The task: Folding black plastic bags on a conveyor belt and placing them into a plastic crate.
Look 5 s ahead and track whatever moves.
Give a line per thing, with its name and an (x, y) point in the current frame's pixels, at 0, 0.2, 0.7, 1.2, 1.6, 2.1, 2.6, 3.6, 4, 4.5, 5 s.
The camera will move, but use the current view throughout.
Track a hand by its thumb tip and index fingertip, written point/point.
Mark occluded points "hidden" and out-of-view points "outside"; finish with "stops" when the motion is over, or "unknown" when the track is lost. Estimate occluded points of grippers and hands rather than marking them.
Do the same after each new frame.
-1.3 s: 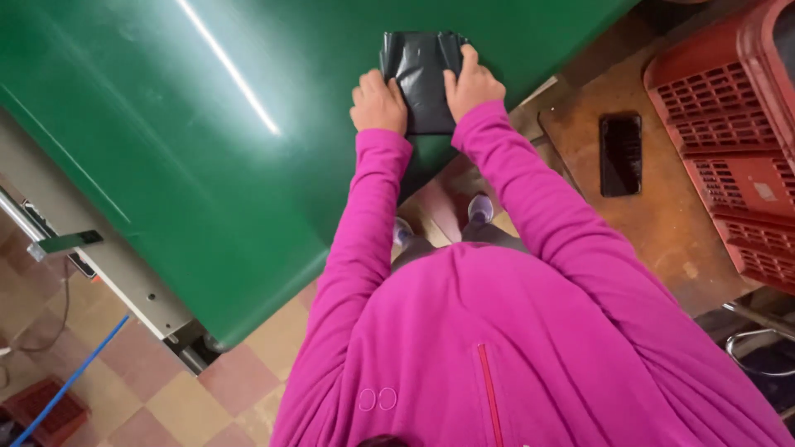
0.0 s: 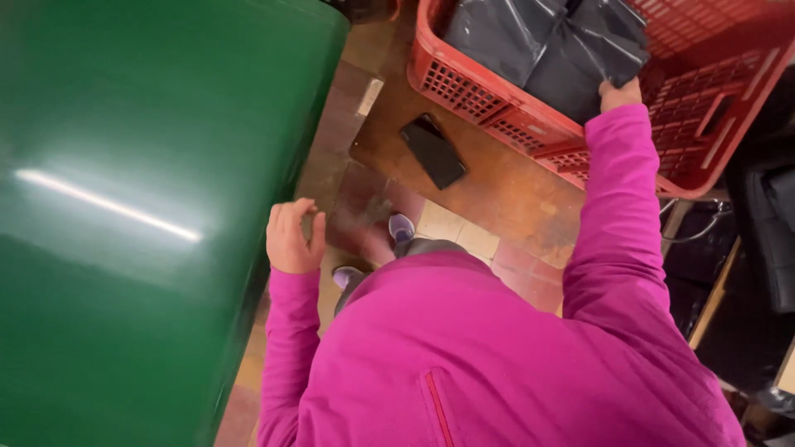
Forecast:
black plastic bag: (589, 62) (567, 57) (567, 57) (567, 57) (567, 57) (567, 57) (567, 57) (567, 57) (567, 57) (567, 57) hidden
black plastic bag: hidden hidden outside (161, 83) (151, 123) (166, 109) (133, 117) (188, 126) (199, 108) (253, 88) (261, 116)
left hand: (318, 213)/(309, 202) (301, 220)/(283, 209) (293, 225)/(255, 203) (279, 187)/(261, 167) (207, 177)/(210, 181) (88, 157)/(100, 167) (87, 156)/(64, 166) (134, 193)/(149, 179) (223, 192)/(212, 188) (184, 124)/(197, 133) (148, 214)/(132, 218)
right hand: (609, 77)/(633, 64) (628, 59)/(652, 44) (343, 118)/(339, 109) (359, 145)/(345, 125) (339, 59)/(328, 14) (175, 33)/outside (82, 50)/(36, 22) (219, 104)/(208, 105) (225, 166)/(201, 160) (283, 107)/(276, 99) (255, 140)/(248, 124)

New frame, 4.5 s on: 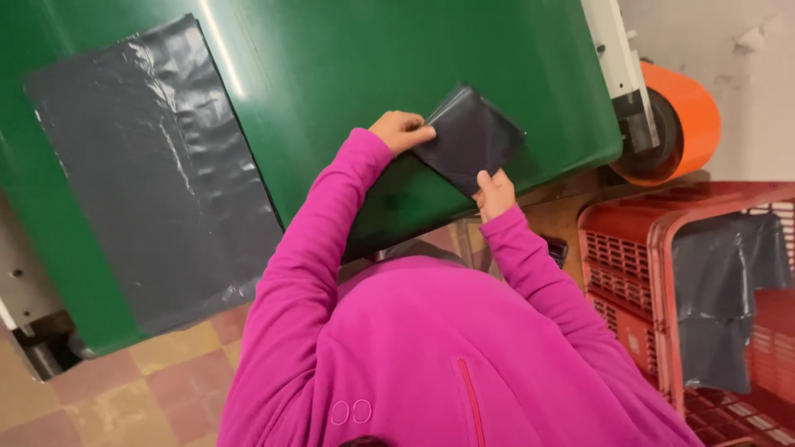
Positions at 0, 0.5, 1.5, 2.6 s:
black plastic bag: (470, 139) (446, 154) stops
black plastic bag: (154, 176) (154, 176) (93, 203) (122, 108)
left hand: (428, 122)/(421, 132) (365, 161)/(347, 149) (37, 317)/(23, 329) (87, 100)/(63, 77)
right hand: (481, 174)/(479, 162) (463, 184)/(472, 171) (218, 267)/(224, 253) (160, 42)/(158, 18)

